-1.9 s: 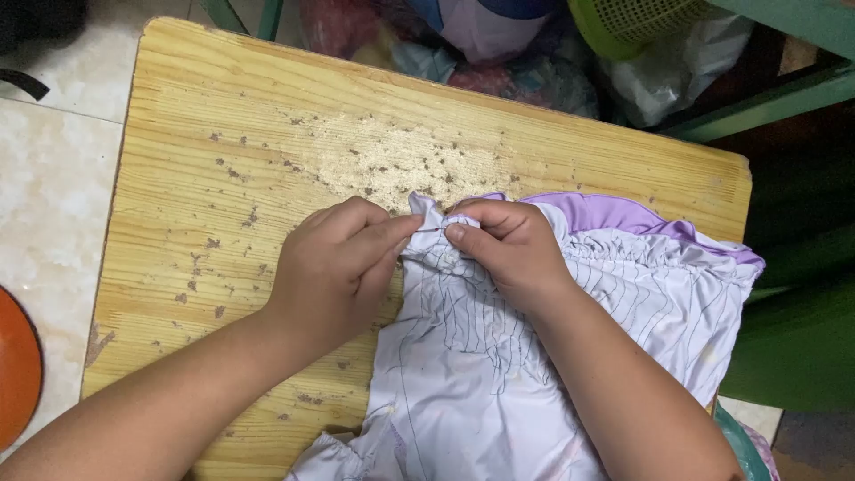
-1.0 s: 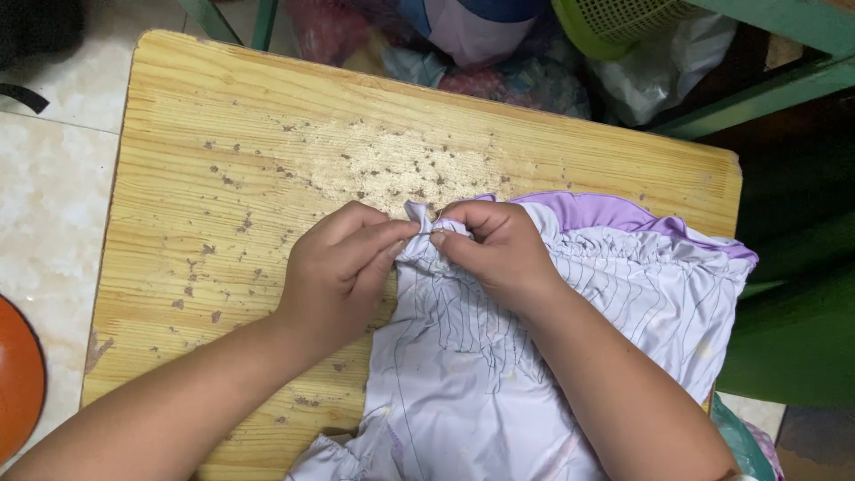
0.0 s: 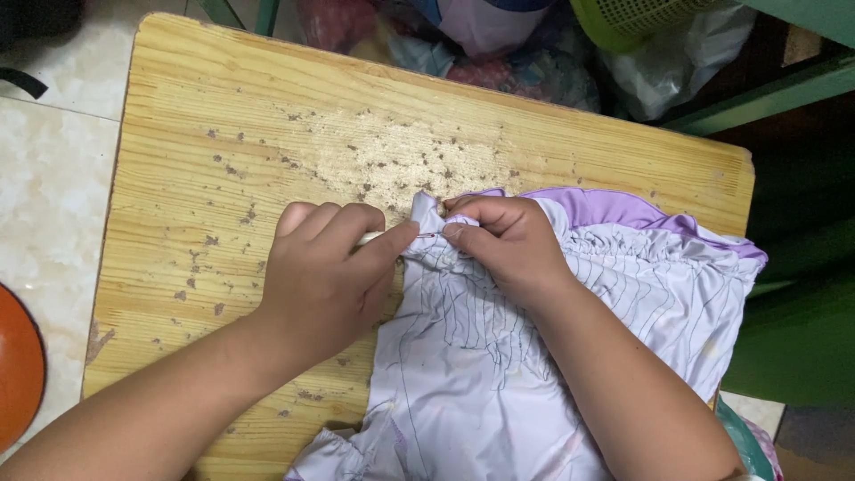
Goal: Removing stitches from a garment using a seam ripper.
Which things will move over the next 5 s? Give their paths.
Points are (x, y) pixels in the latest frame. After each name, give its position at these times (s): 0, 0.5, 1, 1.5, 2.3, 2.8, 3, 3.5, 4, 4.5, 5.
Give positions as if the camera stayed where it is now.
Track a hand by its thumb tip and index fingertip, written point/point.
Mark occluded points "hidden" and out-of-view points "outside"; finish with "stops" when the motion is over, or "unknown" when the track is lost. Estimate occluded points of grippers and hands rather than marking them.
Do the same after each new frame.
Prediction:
white-handled seam ripper: (374, 238) (376, 236) (371, 238) (372, 237) (377, 241) (370, 241) (387, 245) (330, 190) (372, 237) stops
left hand: (375, 244)/(413, 229) (387, 235)/(409, 228) (377, 240)/(412, 231) (383, 236)/(413, 234) (389, 240)/(409, 228) (379, 243)/(409, 233) (402, 244)/(416, 219) (346, 188)/(361, 204) (379, 239)/(414, 223) stops
right hand: (443, 229)/(445, 233) (447, 223)/(443, 228) (445, 221)/(445, 227) (444, 222)/(442, 229) (446, 221)/(441, 227) (443, 231)/(441, 235) (439, 231)/(437, 244) (444, 227)/(449, 244) (450, 214)/(454, 236) stops

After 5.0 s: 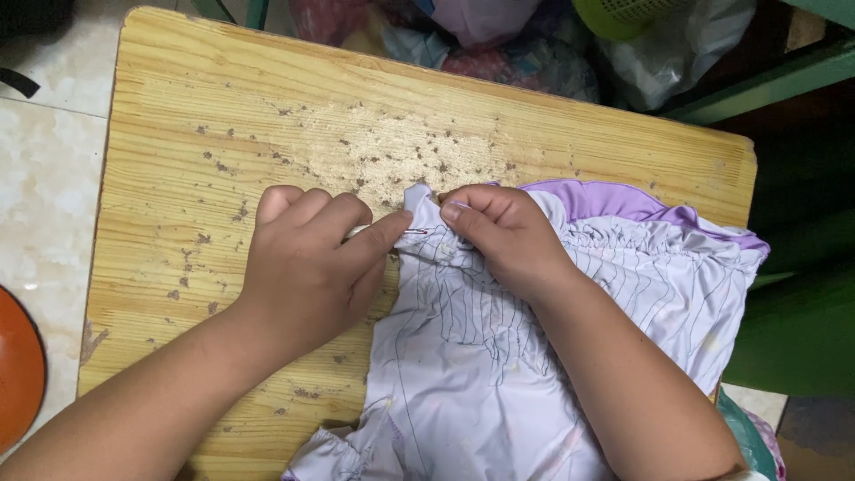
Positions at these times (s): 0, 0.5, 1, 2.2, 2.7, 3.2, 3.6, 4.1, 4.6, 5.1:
white-handled seam ripper: (363, 231) (367, 234) (362, 231) (378, 230) (364, 235) (371, 236) (374, 231) (349, 241) (363, 229) (373, 229)
left hand: (371, 234)/(405, 221) (376, 233)/(410, 230) (369, 234)/(405, 223) (399, 236)/(405, 215) (398, 232)/(399, 217) (403, 234)/(404, 225) (425, 258)/(424, 229) (395, 228)/(400, 238) (397, 238)/(368, 185) (367, 238)/(396, 214)
right hand: (445, 209)/(446, 229) (440, 212)/(444, 231) (441, 212)/(440, 227) (438, 212)/(442, 230) (438, 211)/(437, 227) (433, 212)/(440, 231) (425, 222)/(430, 238) (423, 256)/(429, 240) (438, 222)/(435, 205) (448, 213)/(441, 204)

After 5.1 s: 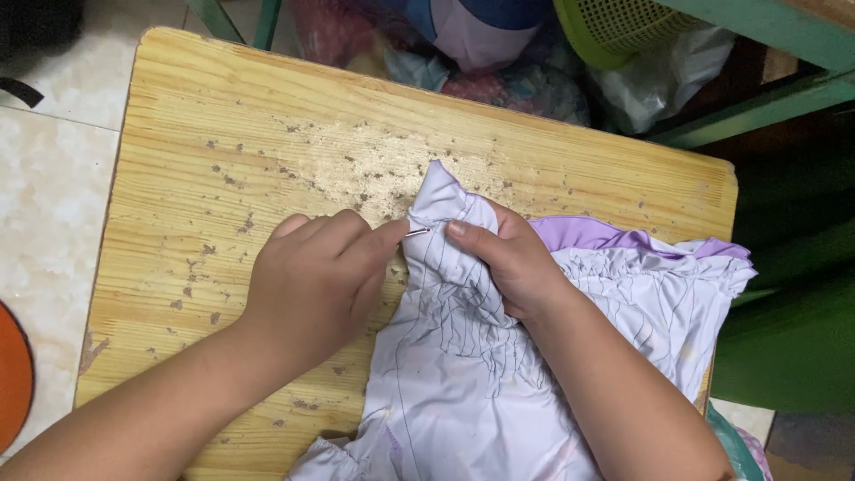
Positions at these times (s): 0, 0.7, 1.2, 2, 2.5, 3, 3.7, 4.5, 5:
white-handled seam ripper: (378, 242) (391, 255) (379, 254) (364, 225) (371, 236) (369, 233) (368, 231) (365, 224) (371, 231)
left hand: (371, 250)/(401, 227) (417, 259)/(409, 294) (404, 248)/(374, 292) (365, 243)/(372, 214) (373, 245)/(386, 228) (365, 235)/(383, 226) (366, 233)/(381, 222) (355, 219)/(376, 220) (364, 233)/(381, 224)
right hand: (448, 227)/(442, 218) (426, 243)/(432, 236) (427, 245)/(424, 244) (438, 227)/(439, 236) (435, 226)/(438, 238) (437, 224)/(437, 237) (438, 224)/(436, 235) stops

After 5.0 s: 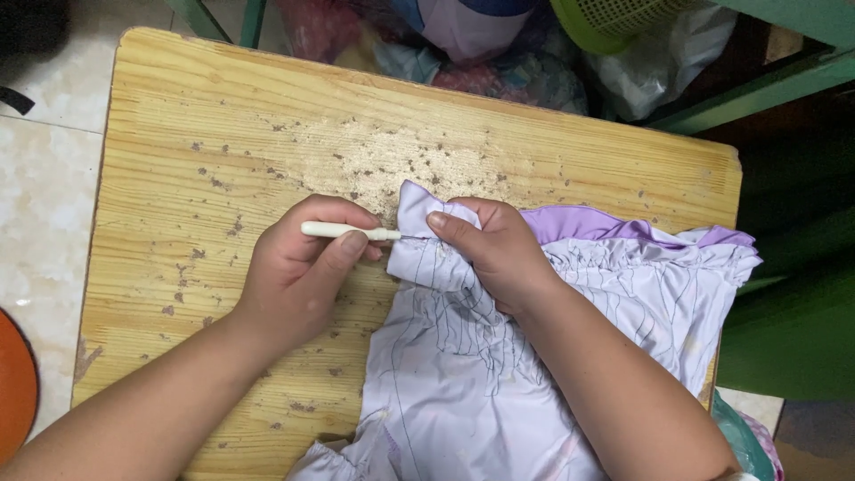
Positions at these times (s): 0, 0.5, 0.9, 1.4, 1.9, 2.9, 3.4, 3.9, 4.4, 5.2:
white-handled seam ripper: (361, 232) (362, 231) (365, 223) (360, 222) (365, 222) (366, 240) (352, 223) (351, 227) (352, 221) (359, 212)
left hand: (354, 235)/(371, 225) (356, 232)/(372, 224) (355, 219)/(374, 218) (355, 221)/(370, 216) (357, 218)/(377, 216) (369, 228)/(395, 239) (330, 215)/(355, 213) (340, 222)/(362, 218) (333, 214)/(358, 212) (335, 197)/(361, 203)
right hand: (433, 219)/(428, 229) (434, 219)/(431, 228) (433, 216)/(430, 227) (433, 216)/(429, 227) (434, 217)/(428, 227) (430, 241)/(418, 229) (438, 239)/(428, 227) stops

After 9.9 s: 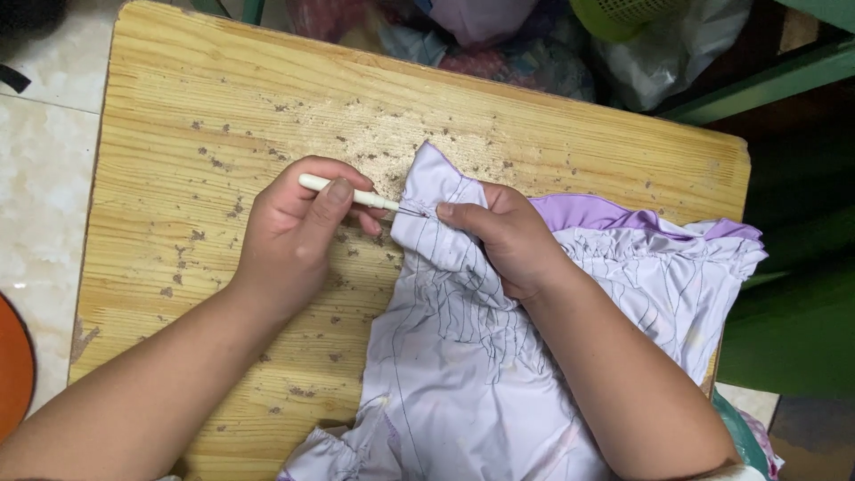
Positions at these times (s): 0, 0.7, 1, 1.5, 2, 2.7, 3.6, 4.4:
white-handled seam ripper: (359, 196) (360, 194) (361, 194) (359, 200) (358, 195) (364, 196) (362, 194) (374, 206)
left hand: (350, 184)/(366, 188) (347, 180)/(364, 186) (348, 181)/(366, 187) (345, 187)/(366, 193) (345, 182)/(361, 186) (352, 180)/(367, 186) (350, 179)/(367, 184) (362, 195)/(380, 200)

